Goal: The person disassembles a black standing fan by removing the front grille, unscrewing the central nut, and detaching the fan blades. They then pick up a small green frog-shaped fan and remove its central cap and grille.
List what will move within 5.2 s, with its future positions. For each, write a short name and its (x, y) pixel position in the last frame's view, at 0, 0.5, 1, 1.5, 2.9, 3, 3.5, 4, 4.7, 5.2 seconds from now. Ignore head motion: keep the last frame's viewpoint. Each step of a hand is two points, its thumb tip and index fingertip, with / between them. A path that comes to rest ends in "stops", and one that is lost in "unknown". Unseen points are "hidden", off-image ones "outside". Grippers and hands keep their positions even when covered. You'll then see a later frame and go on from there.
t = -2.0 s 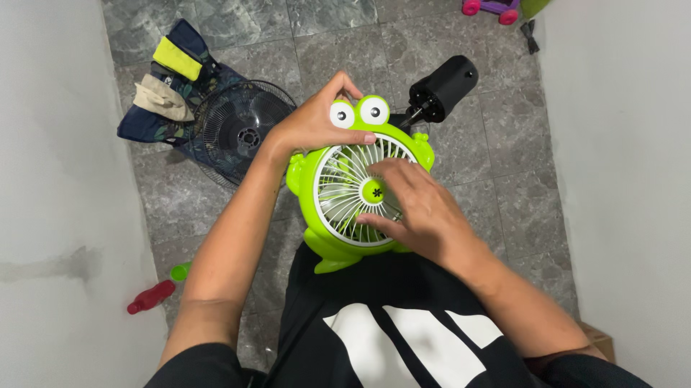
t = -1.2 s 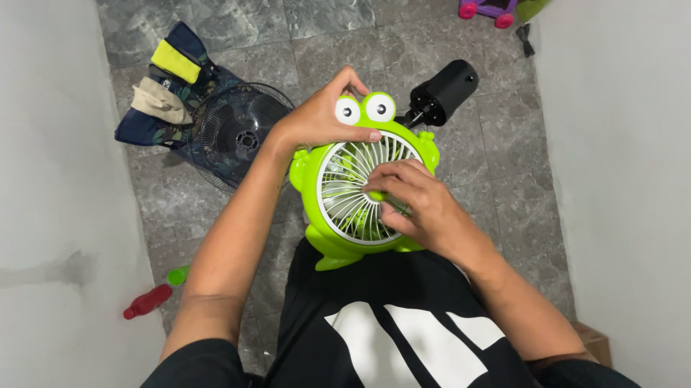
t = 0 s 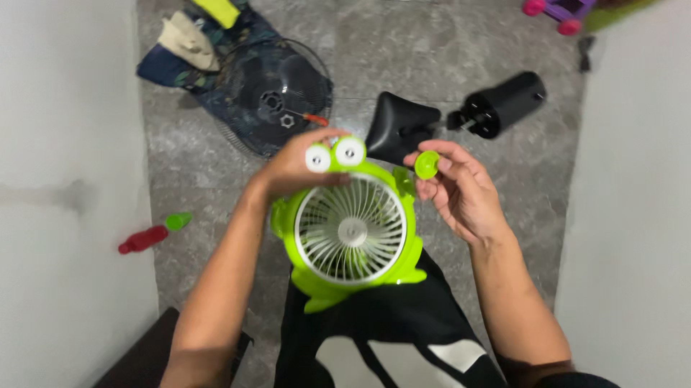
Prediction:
green frog-shaped fan: (350, 226) (290, 235) (281, 221) (296, 208) (405, 190) (405, 191) (401, 190) stops
small round green cap: (428, 165) (304, 109) (265, 115) (265, 115) hidden hidden hidden hidden hidden hidden
orange-handled screwdriver: (309, 116) (309, 116) (310, 114) (355, 104) (469, 235) (467, 237) (437, 222) (440, 212) (422, 196) hidden
left hand: (346, 185)/(352, 140) (271, 205)/(264, 174) (262, 195)/(249, 173) (280, 181)/(275, 141) (422, 144)/(436, 99) stops
right hand: (442, 160)/(423, 145) (314, 109)/(309, 108) (305, 114)/(310, 101) (344, 98)/(350, 91) (460, 271)/(506, 244) (453, 265)/(501, 248) (457, 281)/(475, 248) (506, 270)/(486, 231) (484, 257)/(456, 223) (462, 244)/(440, 221)

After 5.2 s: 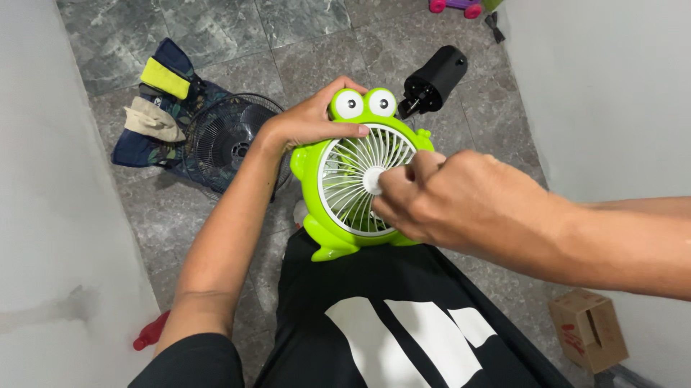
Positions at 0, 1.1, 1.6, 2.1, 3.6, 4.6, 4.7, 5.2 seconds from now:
orange-handled screwdriver: hidden (390, 183) hidden hidden (433, 155) (449, 166) (458, 160) (467, 162)
right hand: (425, 199)/(400, 186) (436, 189)/(444, 182) (410, 197)/(413, 177) (406, 189)/(403, 175) (467, 158)/(442, 147) (512, 134)/(463, 157) (514, 125)/(460, 144) (512, 165)/(479, 153)

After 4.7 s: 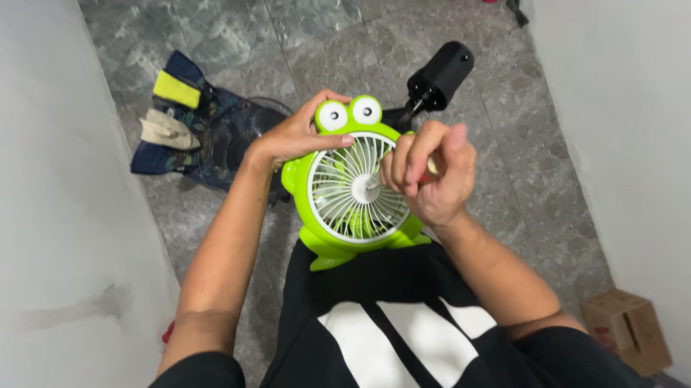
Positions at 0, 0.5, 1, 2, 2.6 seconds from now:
orange-handled screwdriver: (416, 172) (419, 176) (401, 189) (419, 193) (433, 187)
right hand: (468, 136)/(419, 155) (459, 180)/(435, 166) (447, 170)/(399, 199) (475, 161)/(411, 187) (516, 184)/(450, 164)

